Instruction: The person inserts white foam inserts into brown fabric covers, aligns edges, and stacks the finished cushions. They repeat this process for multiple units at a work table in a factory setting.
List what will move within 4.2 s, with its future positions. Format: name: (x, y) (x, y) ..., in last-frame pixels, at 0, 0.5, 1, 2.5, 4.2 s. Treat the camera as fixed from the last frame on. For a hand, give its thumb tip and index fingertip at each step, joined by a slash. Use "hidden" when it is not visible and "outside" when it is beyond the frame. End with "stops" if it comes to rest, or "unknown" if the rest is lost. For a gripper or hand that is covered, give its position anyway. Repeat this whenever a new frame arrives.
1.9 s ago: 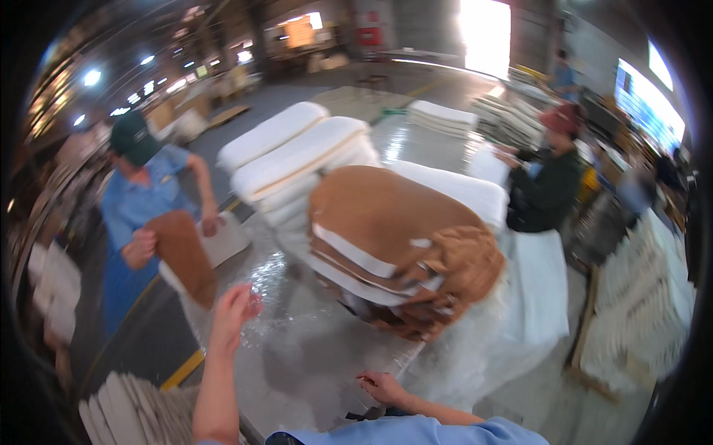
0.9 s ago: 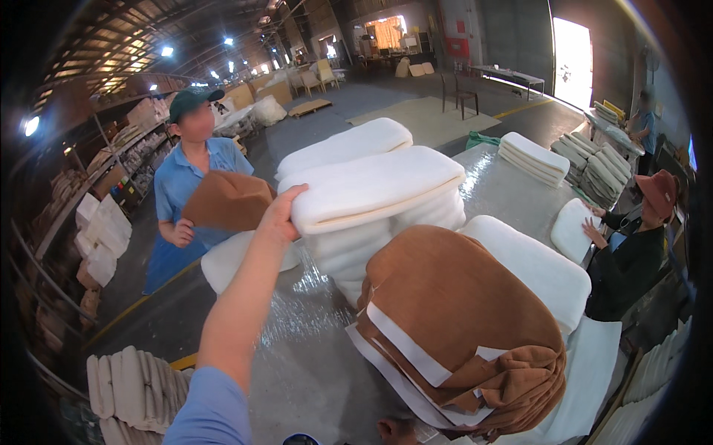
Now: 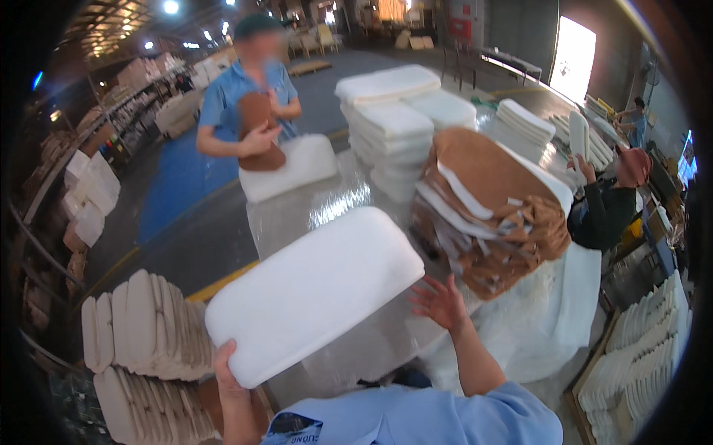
white foam insert: (314, 294) (353, 346) (358, 345) (361, 344) (355, 347)
left hand: (231, 340)/(241, 323) (274, 350)/(288, 347) (267, 330)/(279, 336) (277, 317)/(293, 325) (350, 355)/(350, 328)
right hand: (450, 275)/(421, 279) (431, 335)/(426, 330) (443, 332)/(440, 331) (430, 306)/(429, 319) (562, 192)/(566, 194)

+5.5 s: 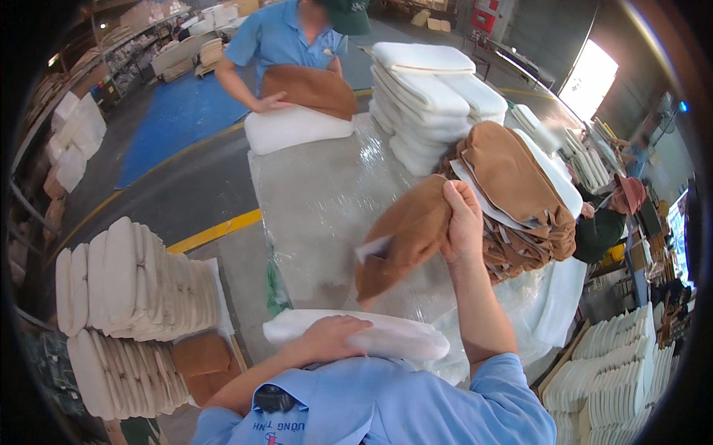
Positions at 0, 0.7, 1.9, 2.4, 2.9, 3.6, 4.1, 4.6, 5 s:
white foam insert: (362, 335) (318, 315) stops
brown fabric cover: (403, 237) (419, 247) (458, 335) (402, 295) (389, 299) (363, 310) (352, 300) (347, 304) (341, 308)
left hand: (362, 348)/(367, 322) (390, 276)/(391, 259) (382, 297)/(407, 302) (333, 299)/(349, 298) (327, 307)/(335, 307) (303, 326)/(313, 324) (289, 329)/(303, 325) (271, 323)/(280, 324) (271, 324)/(278, 325)
right hand: (453, 182)/(447, 185) (474, 216)/(470, 219) (508, 293)/(496, 302) (346, 270)/(344, 280) (330, 299)/(337, 306) (295, 315)/(306, 323) (285, 311)/(295, 316) (278, 305)/(286, 309) (278, 308)/(282, 308)

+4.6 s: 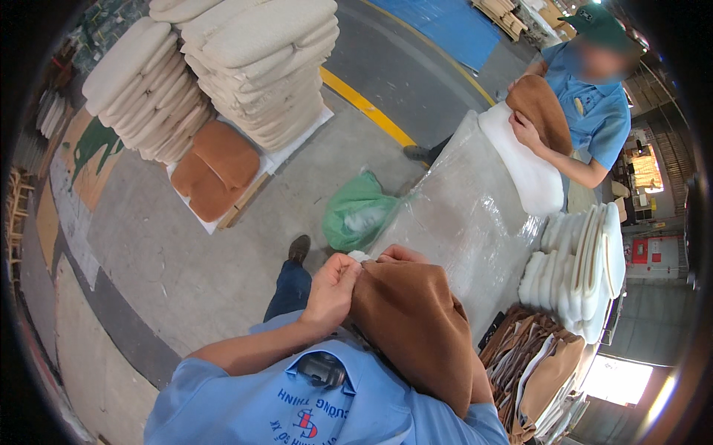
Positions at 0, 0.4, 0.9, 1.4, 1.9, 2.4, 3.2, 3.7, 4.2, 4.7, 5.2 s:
brown fabric cover: (414, 325) (397, 310) (389, 296) (386, 291) (390, 301) (399, 309) (399, 322) (401, 328) (385, 320) (403, 375) (376, 375)
left hand: (356, 264)/(360, 272) (342, 251)/(343, 257) (347, 253)/(345, 252) (342, 256)/(351, 240) (339, 278)/(362, 248) (278, 105)/(274, 59) (339, 276)/(357, 256) (344, 274)/(366, 266) (349, 255)/(366, 254) (408, 221)/(414, 231) (361, 373)/(353, 369)
right hand: (376, 257)/(375, 265) (367, 252)/(368, 255) (372, 251)/(366, 253) (365, 249)/(359, 248) (403, 276)/(397, 262) (414, 331)/(410, 304) (442, 391)/(446, 379) (427, 396)/(433, 391) (420, 402)/(427, 398) (368, 419)/(380, 421) (347, 434)/(360, 430)

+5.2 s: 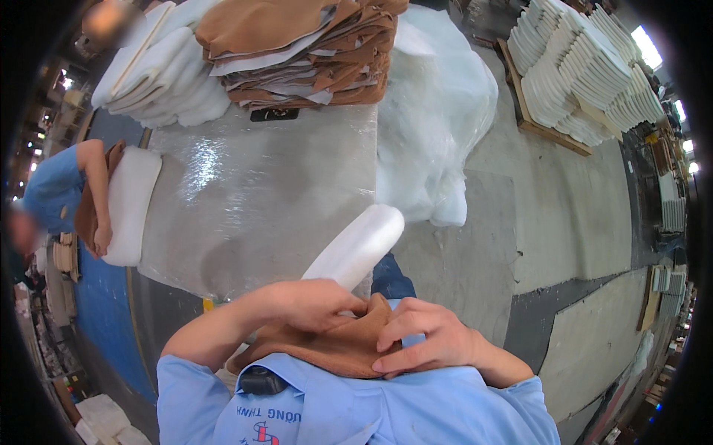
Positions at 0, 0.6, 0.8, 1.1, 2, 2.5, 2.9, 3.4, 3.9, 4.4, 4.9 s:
white foam insert: (348, 256) (348, 256) (348, 256) (348, 256) (348, 256) (348, 256) (348, 256) (348, 256) (358, 228) (367, 210) (364, 214)
brown fabric cover: (329, 343) (344, 335) (332, 330) (313, 317) (327, 328) (323, 325) (319, 321) (311, 313) (333, 292) (339, 259) (341, 239)
left hand: (353, 322)/(359, 318) (347, 302)/(345, 295) (343, 288)/(338, 287) (328, 292)/(321, 284) (350, 294)/(348, 292) (372, 310)/(366, 309) (379, 297)/(365, 297) (378, 295)/(359, 288) (388, 264)/(383, 250) (388, 224)/(379, 217) (385, 205)/(372, 217)
right hand: (394, 373)/(382, 364) (382, 288)/(372, 296) (379, 283)/(376, 280) (375, 294)/(381, 276) (369, 295)/(367, 295) (377, 302)/(378, 278) (372, 295)/(372, 292) (364, 296)/(357, 295) (375, 269)/(381, 264) (385, 231)/(383, 230) (385, 214)/(378, 223)

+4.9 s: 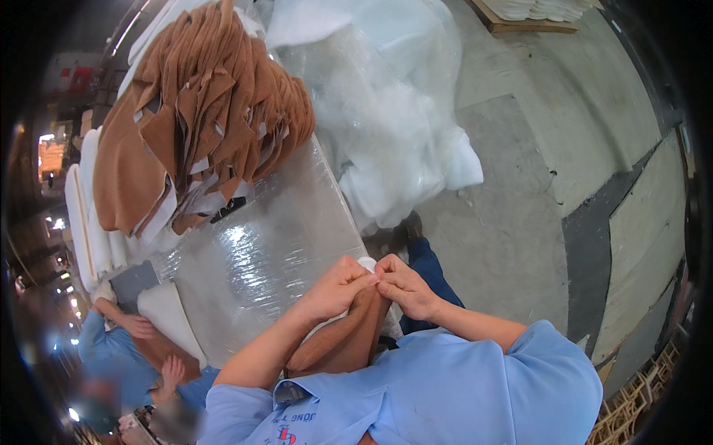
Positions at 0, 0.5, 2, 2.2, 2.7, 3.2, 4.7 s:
white foam insert: (364, 266) (334, 319) (358, 329) (360, 324) (345, 353) (349, 345) (362, 299)
brown fabric cover: (343, 336) (351, 327) (380, 355) (380, 352) (371, 378) (367, 380) (372, 343)
left hand: (373, 275)/(367, 287) (379, 262)/(377, 281) (348, 371)/(350, 369) (340, 373)/(340, 366) (339, 380)/(339, 370) (335, 375)/(335, 376) (344, 345)/(345, 339)
right hand: (377, 287)/(376, 292) (384, 272)/(383, 283) (387, 260)/(371, 285) (392, 236)/(392, 245) (345, 361)/(346, 356) (371, 392)/(366, 391) (359, 381)/(357, 378)

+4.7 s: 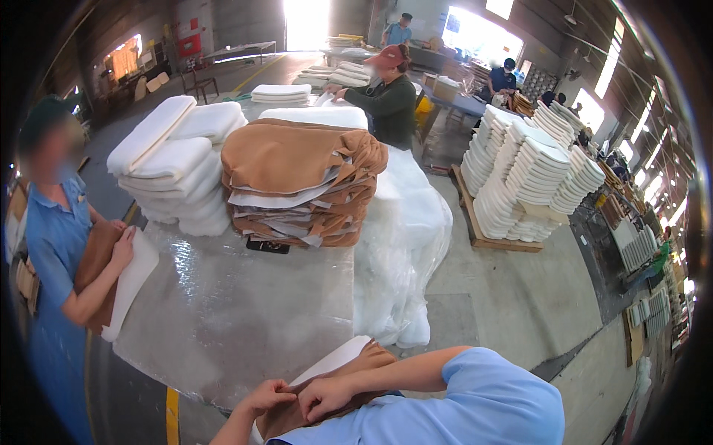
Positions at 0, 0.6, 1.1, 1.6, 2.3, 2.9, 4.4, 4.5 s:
white foam insert: (329, 363) (342, 358) (300, 375) (268, 352) (228, 318) hidden (356, 321) (358, 321)
brown fabric cover: (329, 395) (327, 397) (328, 393) (319, 398) (305, 336) (325, 362) (358, 360) (355, 363)
left hand: (295, 395)/(294, 394) (292, 389)/(288, 389) (294, 384)/(290, 379) (264, 393)/(260, 396) (289, 352)/(275, 344) (326, 340)/(319, 345) (331, 324)/(332, 326) (338, 330)/(340, 335)
right hand: (310, 419)/(306, 418) (308, 386)/(304, 382) (308, 382)/(310, 381) (321, 361)/(320, 357) (288, 335)/(289, 340) (338, 349)/(325, 347) (378, 325)/(356, 332) (378, 327)/(357, 335)

